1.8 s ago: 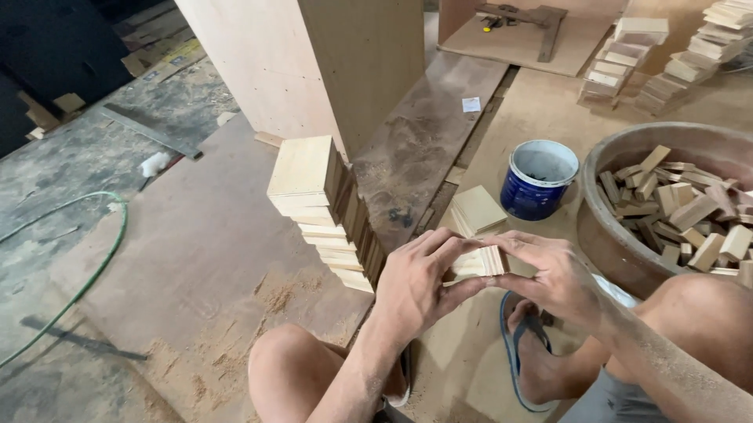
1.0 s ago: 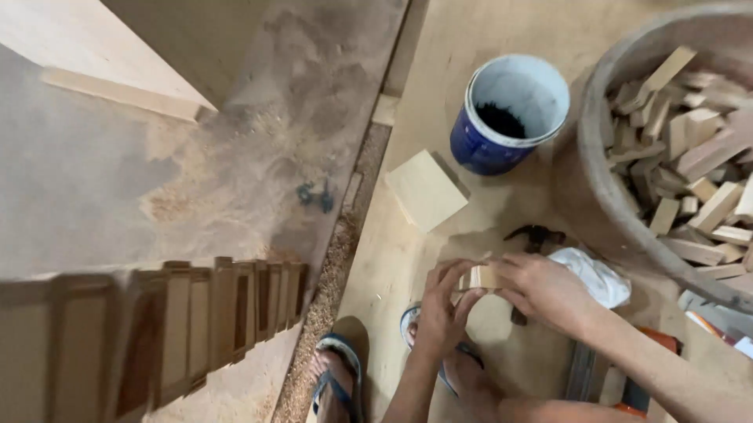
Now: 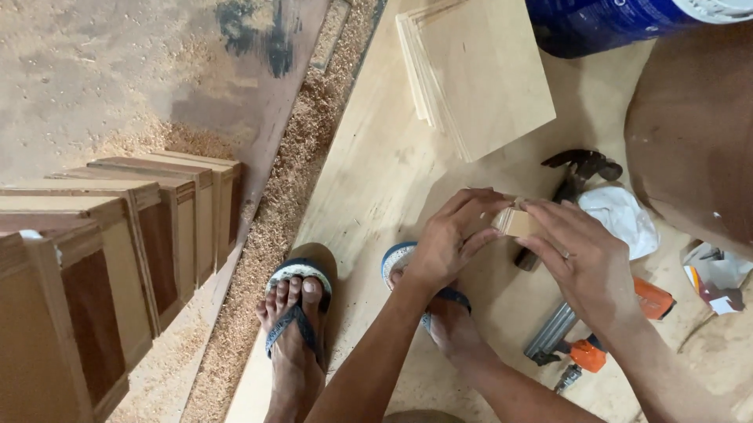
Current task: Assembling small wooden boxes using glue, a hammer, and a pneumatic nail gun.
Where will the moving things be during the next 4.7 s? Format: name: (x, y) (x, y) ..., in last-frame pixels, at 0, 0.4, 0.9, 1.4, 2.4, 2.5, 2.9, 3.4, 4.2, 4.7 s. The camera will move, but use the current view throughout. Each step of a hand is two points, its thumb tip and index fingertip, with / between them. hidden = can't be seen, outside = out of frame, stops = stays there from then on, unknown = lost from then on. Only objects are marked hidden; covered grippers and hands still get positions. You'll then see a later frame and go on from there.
small rectangular wooden frame: (518, 222) (527, 226) (543, 223) (538, 228) (517, 223) (518, 222) (513, 225) (558, 228) (536, 209) (535, 201)
orange pneumatic nail gun: (600, 327) (600, 327) (605, 320) (693, 343) (623, 283) (635, 279) (641, 268) (641, 358) (634, 364) (620, 364)
left hand: (501, 228)/(509, 201) (503, 230)/(512, 201) (502, 229)/(509, 204) (497, 232)/(506, 206) (495, 231)/(506, 203) (497, 233)/(506, 206) (497, 233)/(506, 205) (519, 233)/(528, 203) (528, 192)/(525, 171) (533, 248)/(518, 167)
right hand: (524, 240)/(528, 206) (545, 251)/(560, 206) (600, 322)/(610, 314) (675, 335)/(681, 362) (390, 291)/(389, 271) (387, 282)/(392, 273) (409, 302)/(400, 275) (629, 359)/(612, 369) (633, 351)/(660, 335) (685, 253)/(688, 231)

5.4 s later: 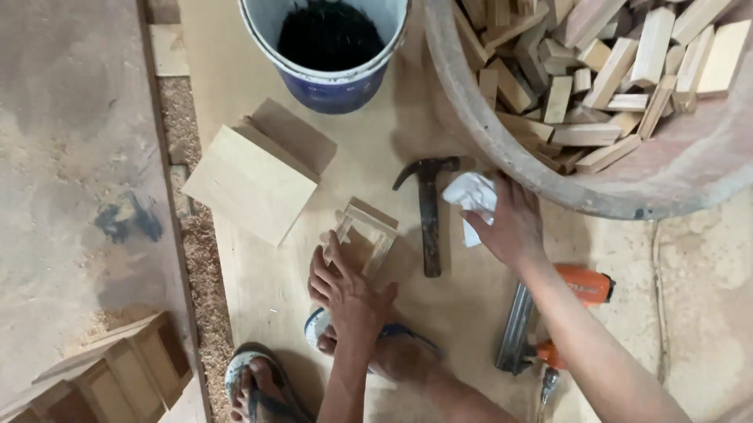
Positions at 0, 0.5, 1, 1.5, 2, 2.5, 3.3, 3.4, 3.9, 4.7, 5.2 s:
small rectangular wooden frame: (365, 239) (350, 251) (349, 248) (352, 254) (350, 252) (346, 236) (363, 242) (360, 250) (359, 243) (374, 269) (372, 265)
claw hammer: (428, 206) (428, 206) (500, 242) (479, 237) (414, 246) (472, 229) (603, 313) (401, 239) (416, 208) (408, 306) (424, 292)
white plastic glue bag: (474, 202) (489, 215) stops
left hand: (390, 289)/(331, 236) (360, 294)/(309, 253) (360, 289)/(310, 254) (363, 295)/(314, 255) (360, 306)/(314, 251) (387, 273)/(310, 262) (358, 295)/(323, 248) (354, 292)/(324, 249) (362, 294)/(324, 248) (353, 301)/(343, 280) (346, 305)/(341, 281)
right hand: (469, 215)/(498, 177) (430, 240)/(460, 207) (469, 283)/(464, 281) (428, 265)/(438, 265) (410, 266)/(433, 275) (458, 274)/(453, 288) (509, 252)/(509, 262) (422, 239)/(436, 247) (422, 237)/(434, 268) (422, 333)/(433, 323) (439, 321)/(454, 307)

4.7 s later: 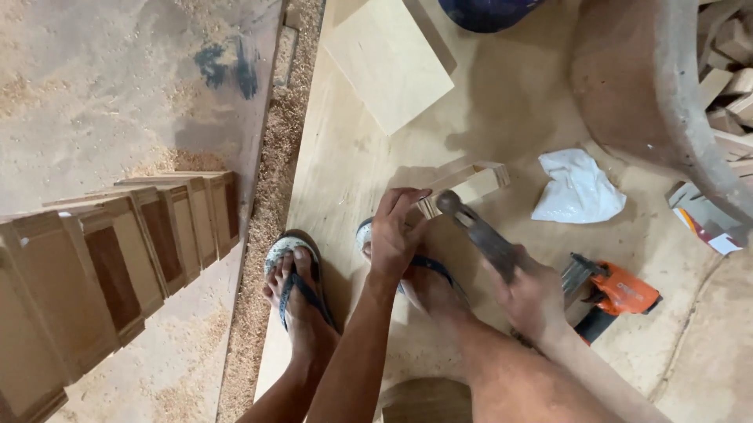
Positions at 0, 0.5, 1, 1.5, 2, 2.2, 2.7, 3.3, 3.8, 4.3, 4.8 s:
small rectangular wooden frame: (462, 190) (463, 186) (468, 187) (453, 178) (452, 179) (452, 180) (450, 181) (438, 187) (463, 189) (475, 178) (473, 179)
claw hammer: (482, 237) (487, 236) (597, 207) (545, 203) (530, 198) (526, 198) (510, 204) (490, 201) (487, 203) (524, 206) (538, 205)
left hand: (428, 215)/(428, 191) (420, 216)/(427, 191) (451, 205)/(439, 184) (431, 176)/(418, 160) (426, 177)/(412, 167) (429, 177)/(413, 162) (427, 218)/(407, 155) (432, 177)/(425, 161) (419, 190)/(417, 192) (463, 197)/(430, 165) (455, 180)/(440, 174)
right hand: (490, 265)/(501, 261) (495, 265)/(511, 259) (577, 233)/(565, 250) (532, 236)/(526, 254) (519, 229)/(520, 256) (516, 228)/(517, 256) (503, 231)/(509, 248) (491, 221)/(494, 232) (486, 235)/(494, 227) (518, 228)/(504, 238) (529, 231)/(511, 240)

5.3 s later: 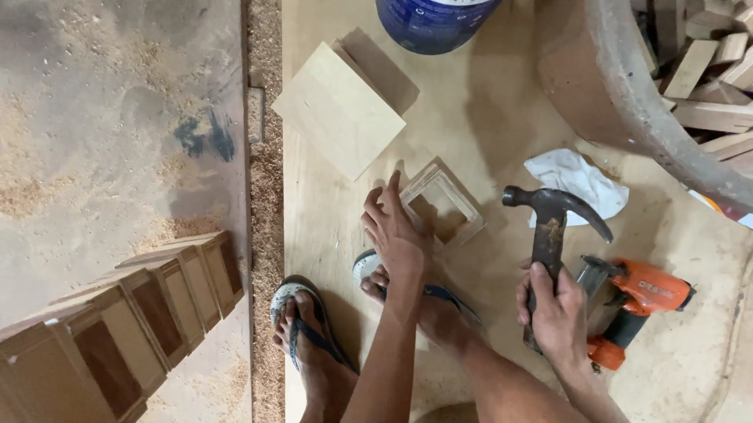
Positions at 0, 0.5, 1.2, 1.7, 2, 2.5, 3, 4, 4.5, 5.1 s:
small rectangular wooden frame: (440, 207) (468, 169) (453, 152) (439, 156) (437, 162) (422, 190) (422, 187) (401, 191) (402, 197) (385, 202)
claw hammer: (548, 235) (569, 238) (507, 203) (490, 197) (548, 193) (524, 218) (518, 192) (441, 249) (483, 220) (480, 174)
left hand: (430, 212)/(398, 172) (448, 189)/(436, 159) (451, 161)/(445, 173) (428, 166)/(428, 181) (405, 182)/(410, 186) (448, 239)/(387, 192) (441, 235)/(397, 191) (399, 227)/(409, 213) (401, 228)/(404, 217) (419, 221)/(358, 206)
right hand: (537, 263)/(519, 273) (548, 269)/(533, 279) (495, 230)/(495, 242) (481, 229)/(490, 227) (520, 225)/(522, 245) (508, 241)/(508, 261) (505, 222)/(500, 230) (465, 278)/(471, 246) (490, 255)/(506, 226) (530, 186)/(590, 154)

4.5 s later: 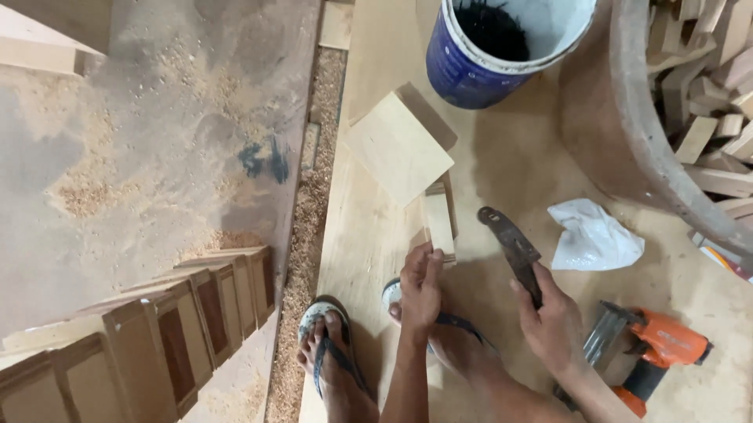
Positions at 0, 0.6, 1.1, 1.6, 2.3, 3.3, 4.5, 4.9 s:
small rectangular wooden frame: (439, 226) (415, 230) hidden hidden hidden hidden hidden outside
claw hammer: (515, 249) (512, 212) stops
white plastic glue bag: (594, 237) (580, 229) (659, 261) outside outside outside outside outside
left hand: (437, 252)/(437, 245) (450, 249)/(396, 230) unknown
right hand: (516, 285)/(530, 262) (550, 229)/(607, 205) unknown

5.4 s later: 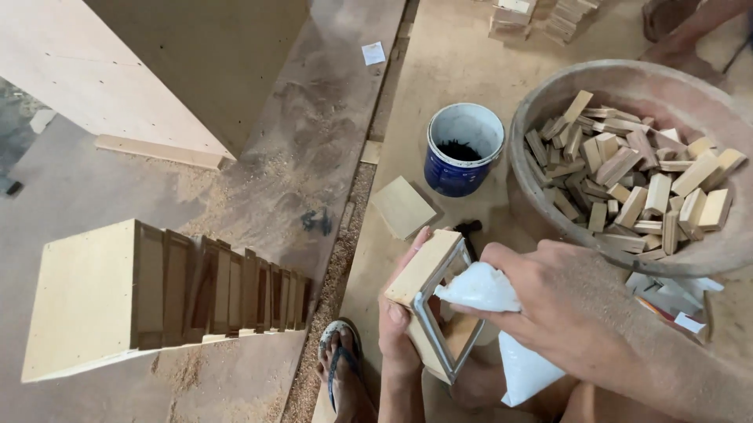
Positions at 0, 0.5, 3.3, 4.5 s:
small rectangular wooden frame: (437, 303) (419, 328) (436, 271) (436, 271)
white plastic glue bag: (508, 327) (570, 249) (554, 284) (554, 284)
thin plywood panel: (402, 208) (402, 208) (402, 208) (438, 230)
left hand: (401, 309)/(425, 232) (361, 311)/(407, 249) (451, 225)/(442, 219) (416, 288)/(407, 282)
right hand: (459, 308)/(498, 277) (518, 229)/(557, 236) unknown

